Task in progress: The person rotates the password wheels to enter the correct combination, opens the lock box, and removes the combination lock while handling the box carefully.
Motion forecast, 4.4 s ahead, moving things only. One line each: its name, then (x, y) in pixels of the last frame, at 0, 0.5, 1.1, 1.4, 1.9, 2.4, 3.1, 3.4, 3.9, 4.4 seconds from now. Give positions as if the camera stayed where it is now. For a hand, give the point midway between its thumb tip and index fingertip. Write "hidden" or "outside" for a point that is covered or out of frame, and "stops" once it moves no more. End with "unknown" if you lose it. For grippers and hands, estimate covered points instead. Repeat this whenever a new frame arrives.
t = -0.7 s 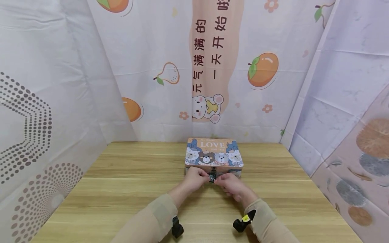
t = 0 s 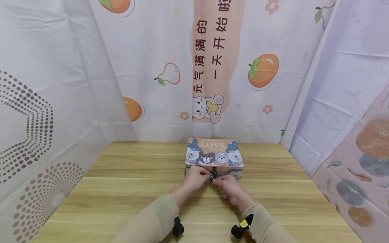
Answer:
small black combination padlock: (213, 177) (214, 177) (215, 177) (216, 175) (212, 176) (204, 189) (197, 205) (195, 209) stops
left hand: (208, 178) (210, 176) (211, 177) (212, 177) (208, 179) (198, 192) (189, 210) (187, 213) (185, 214) (187, 196)
right hand: (214, 185) (215, 185) (215, 186) (218, 182) (215, 181) (207, 191) (201, 208) (200, 211) (199, 212) (203, 197)

